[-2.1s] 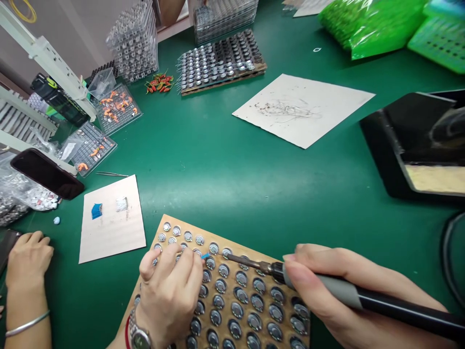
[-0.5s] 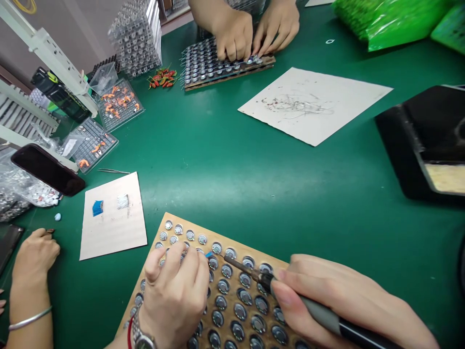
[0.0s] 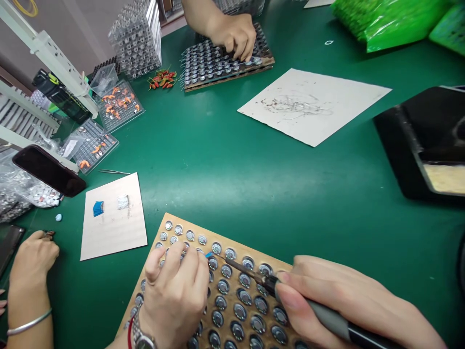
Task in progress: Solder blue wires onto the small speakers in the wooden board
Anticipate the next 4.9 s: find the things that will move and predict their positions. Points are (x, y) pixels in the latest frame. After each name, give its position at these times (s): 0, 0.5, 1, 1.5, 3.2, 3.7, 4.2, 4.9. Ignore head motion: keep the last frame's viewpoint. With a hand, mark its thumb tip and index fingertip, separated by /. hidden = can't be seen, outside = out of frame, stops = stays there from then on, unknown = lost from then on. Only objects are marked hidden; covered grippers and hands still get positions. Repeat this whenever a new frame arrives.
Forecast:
black soldering iron with grey grip: (348, 332) (333, 277) (320, 274) (326, 271) (347, 274) (286, 265) (279, 261) (285, 256)
bunch of short blue wires: (209, 255) (195, 251) (197, 250) (197, 249) (197, 250) (186, 246) stops
left hand: (200, 260)/(205, 261) (189, 250)/(192, 254) (187, 249)/(195, 254) (189, 250)/(196, 252) (188, 251)/(194, 255) (181, 250)/(186, 249) (181, 249)/(187, 249) (183, 245)/(184, 253)
right hand: (279, 282)/(278, 292) (269, 248)/(275, 267) (264, 246)/(267, 260) (267, 243)/(271, 255) (263, 243)/(265, 240) (240, 241)/(243, 250) (235, 238)/(239, 251) (241, 234)/(242, 248)

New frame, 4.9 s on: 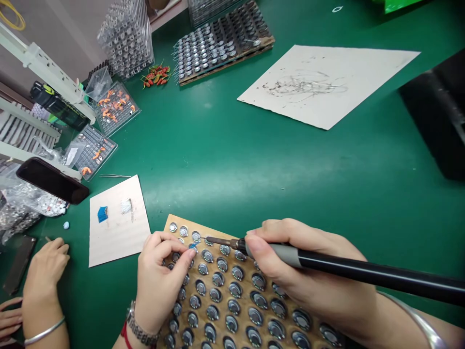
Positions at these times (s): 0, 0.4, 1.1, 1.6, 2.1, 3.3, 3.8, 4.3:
black soldering iron with grey grip: (299, 259) (297, 259) (288, 262) (287, 267) (313, 280) (277, 252) (262, 256) (248, 262)
bunch of short blue wires: (193, 246) (193, 247) (193, 247) (194, 247) (194, 247) (180, 245) stops
left hand: (189, 248)/(191, 256) (190, 248)/(191, 258) (190, 248)/(190, 260) (190, 249)/(191, 259) (190, 250)/(191, 260) (184, 253)/(186, 259) (177, 247)/(178, 255) (178, 245)/(178, 253)
right hand: (248, 236)/(251, 251) (245, 235)/(247, 249) (239, 238)/(242, 253) (235, 240)/(242, 255) (250, 248)/(256, 261) (230, 234)/(231, 242) (219, 237)/(225, 248) (208, 240)/(217, 255)

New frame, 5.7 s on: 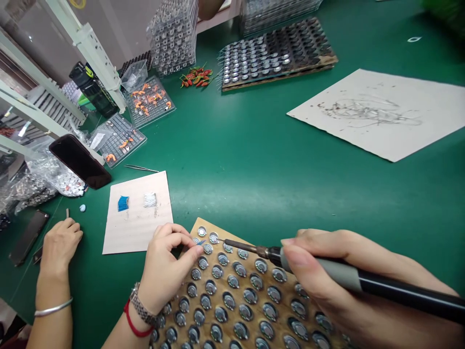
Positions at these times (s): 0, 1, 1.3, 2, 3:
black soldering iron with grey grip: (360, 281) (298, 255) (296, 253) (291, 253) (293, 259)
right hand: (281, 246)/(283, 257) (250, 232)/(253, 246) (251, 232)/(254, 248) (248, 231)/(253, 248) (246, 236)/(252, 251)

